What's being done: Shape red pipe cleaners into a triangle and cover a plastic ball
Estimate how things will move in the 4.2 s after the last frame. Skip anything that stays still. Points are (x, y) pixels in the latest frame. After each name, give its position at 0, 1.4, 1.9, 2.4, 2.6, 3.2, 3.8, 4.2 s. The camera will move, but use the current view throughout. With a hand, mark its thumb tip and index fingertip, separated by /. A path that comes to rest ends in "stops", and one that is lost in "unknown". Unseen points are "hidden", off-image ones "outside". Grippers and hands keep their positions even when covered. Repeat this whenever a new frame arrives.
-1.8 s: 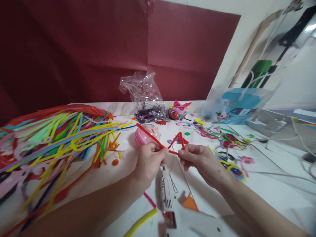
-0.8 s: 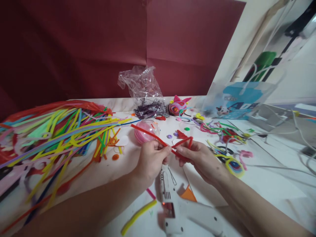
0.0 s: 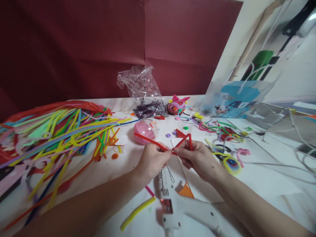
red pipe cleaner: (176, 149) (175, 138) (152, 134) (166, 159) (165, 161) (163, 160) (163, 162) (163, 163)
white hot glue gun: (175, 203) (175, 203) (178, 197) (227, 172) (213, 168) (203, 165) (202, 164) (199, 165)
left hand: (169, 154)/(171, 156) (170, 145)/(169, 146) (151, 140)/(149, 142) (161, 167)/(161, 167) (159, 169)/(161, 168) (159, 170)/(161, 168) (158, 171)/(162, 169) (158, 170)/(158, 172)
right hand: (174, 149)/(183, 156) (180, 149)/(179, 149) (197, 209)/(175, 181) (238, 182)/(218, 179) (213, 169)/(208, 173) (202, 166)/(206, 171) (202, 167)/(207, 171) (198, 168)/(206, 172)

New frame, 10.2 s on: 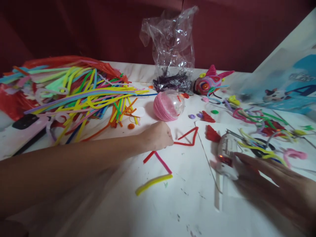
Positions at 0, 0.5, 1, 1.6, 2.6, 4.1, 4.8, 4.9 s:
red pipe cleaner: (184, 142) (183, 145) (185, 155) stops
left hand: (169, 143)/(170, 145) (173, 144)/(172, 148) (172, 148)/(174, 149) (173, 145)/(172, 149) (176, 141)/(175, 144) (176, 169)/(174, 156) (179, 170)/(174, 155) (180, 170)/(174, 154)

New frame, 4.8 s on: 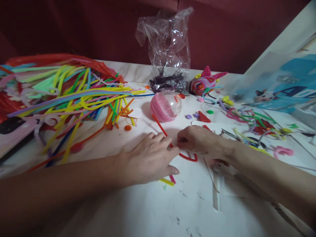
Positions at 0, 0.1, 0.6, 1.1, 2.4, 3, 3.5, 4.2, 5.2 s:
red pipe cleaner: (183, 156) (183, 156) (183, 156) (183, 157) (183, 158) (175, 170) (176, 178) (178, 169) (180, 171)
left hand: (178, 172)/(172, 157) (178, 172)/(173, 156) (178, 170)/(174, 156) (180, 169)/(175, 155) (179, 150)/(172, 157) (183, 158)/(178, 158) (183, 178)/(181, 173) (178, 175)/(177, 193) (179, 174)/(169, 195)
right hand: (181, 144)/(182, 148) (181, 145)/(182, 148) (183, 144)/(182, 148) (181, 146)/(183, 149) (188, 140)/(188, 146) (197, 158)/(182, 154) (194, 159)/(190, 155) (187, 164)/(186, 171) (178, 171)/(182, 176)

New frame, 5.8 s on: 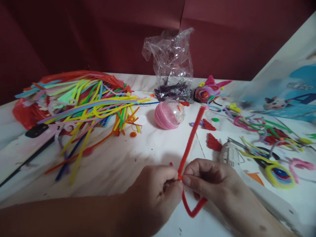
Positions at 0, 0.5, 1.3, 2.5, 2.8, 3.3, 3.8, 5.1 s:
red pipe cleaner: (181, 179) (181, 177) (185, 188) (187, 195) (188, 195) (188, 195) (180, 198) (185, 159)
left hand: (177, 182)/(168, 197) (176, 179)/(168, 194) (171, 180)/(170, 193) (173, 172)/(177, 180) (175, 175)/(183, 178) (176, 175)/(185, 178) (174, 177)/(175, 183) (173, 158)/(169, 165)
right hand: (183, 177)/(184, 185) (183, 176)/(184, 183) (180, 180)/(180, 187) (185, 181)/(192, 189) (185, 177)/(194, 184) (183, 177)/(182, 179) (176, 182)/(175, 191) (185, 167)/(200, 185)

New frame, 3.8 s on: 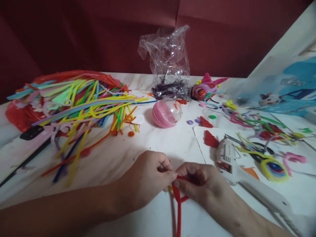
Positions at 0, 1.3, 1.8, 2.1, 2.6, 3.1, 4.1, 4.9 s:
red pipe cleaner: (178, 195) (182, 156) (179, 156) (175, 153) (177, 156) (178, 153) (179, 167) (170, 146)
left hand: (172, 175)/(173, 181) (170, 156)/(167, 163) (169, 155)/(165, 165) (165, 152)/(161, 159) (167, 155)/(161, 163) (170, 151)/(165, 161) (177, 184)/(175, 188) (173, 166)/(175, 172)
right hand: (174, 180)/(173, 189) (182, 164)/(197, 181) (182, 165)/(191, 177) (185, 163)/(193, 175) (183, 167)/(191, 178) (185, 162)/(193, 171) (187, 163)/(194, 170) (168, 155)/(175, 172)

